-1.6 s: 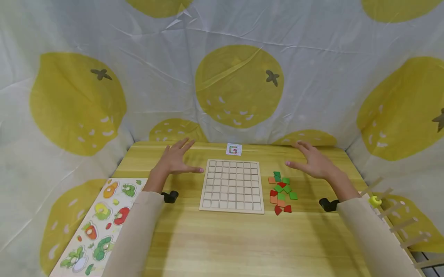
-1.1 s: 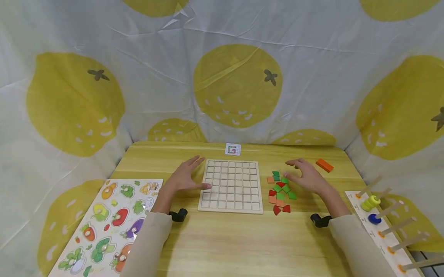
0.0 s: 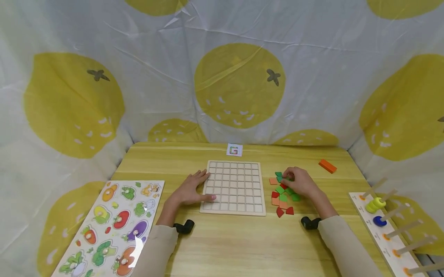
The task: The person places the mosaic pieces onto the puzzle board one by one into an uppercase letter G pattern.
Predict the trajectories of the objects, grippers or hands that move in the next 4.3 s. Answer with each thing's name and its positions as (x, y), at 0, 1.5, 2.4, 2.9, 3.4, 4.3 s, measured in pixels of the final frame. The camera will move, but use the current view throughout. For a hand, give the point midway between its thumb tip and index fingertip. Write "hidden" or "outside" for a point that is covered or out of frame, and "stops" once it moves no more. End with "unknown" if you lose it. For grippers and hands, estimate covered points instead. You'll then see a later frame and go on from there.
dark green quarter-circle tile: (280, 179) (269, 174) (233, 169) (221, 169) stops
right hand: (278, 181) (265, 176) (229, 171) (216, 170) (215, 171) (226, 169)

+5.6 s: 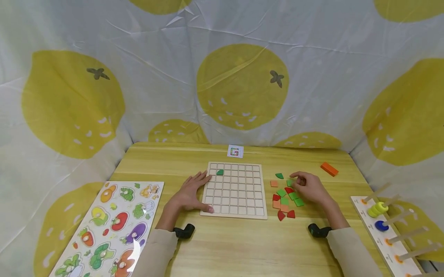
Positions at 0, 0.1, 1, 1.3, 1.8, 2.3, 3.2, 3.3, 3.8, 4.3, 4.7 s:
light green square tile: (290, 183) (290, 183) (288, 177) (278, 174) (259, 171) (243, 172) (228, 172) stops
right hand: (287, 182) (288, 183) (285, 180) (275, 176) (256, 174) (239, 174) (225, 173) (224, 173) (224, 172) (238, 171) (255, 173)

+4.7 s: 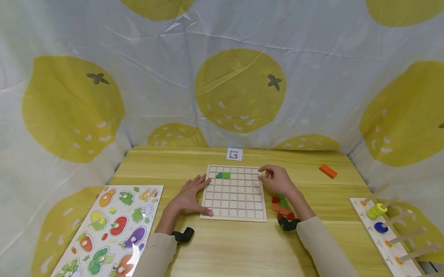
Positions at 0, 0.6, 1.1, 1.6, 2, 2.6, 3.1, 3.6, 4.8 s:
orange square tile: (273, 186) (273, 186) (273, 186) (273, 185) (272, 184) (262, 179) (246, 176) (236, 176) (234, 176)
right hand: (254, 175) (269, 181) (268, 187) (269, 187) (269, 186) (257, 181) (241, 177) (232, 177) (230, 176)

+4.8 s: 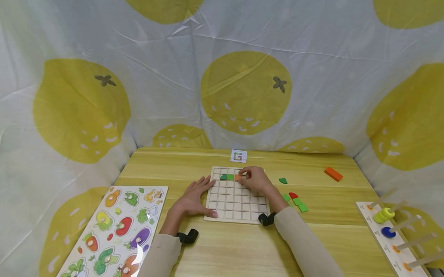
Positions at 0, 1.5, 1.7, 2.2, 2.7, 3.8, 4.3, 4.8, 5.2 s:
dark green quarter-circle tile: (283, 181) (284, 181) (284, 181) (284, 181) (286, 182) (278, 179) (265, 177) (251, 176) (245, 177)
right hand: (234, 178) (280, 182) (280, 182) (280, 183) (283, 185) (273, 182) (260, 179) (245, 179) (240, 179)

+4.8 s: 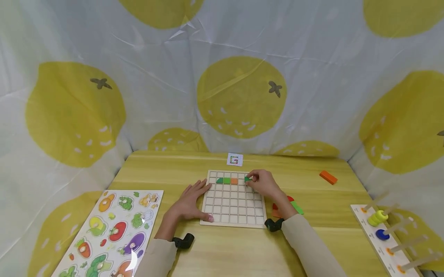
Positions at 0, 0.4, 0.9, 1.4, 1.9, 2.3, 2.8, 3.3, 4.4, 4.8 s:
light green square tile: (281, 201) (281, 201) (281, 201) (281, 201) (281, 201) (281, 201) (281, 201) (281, 200) (263, 187) (249, 185)
right hand: (241, 181) (236, 182) (235, 183) (240, 181) (260, 184) (276, 191) (279, 200) (278, 201) (260, 190) (246, 188)

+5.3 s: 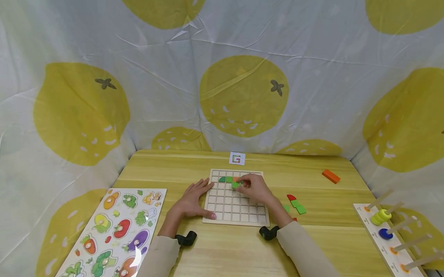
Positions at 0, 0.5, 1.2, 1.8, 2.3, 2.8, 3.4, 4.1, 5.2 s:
light green square tile: (236, 185) (224, 183) stops
orange square tile: (279, 212) (279, 212) (279, 212) (279, 212) (279, 212) (279, 212) (279, 212) (279, 210) (260, 192)
right hand: (232, 187) (220, 185) (218, 186) (229, 184) (255, 186) (271, 198) (275, 213) (275, 213) (255, 195)

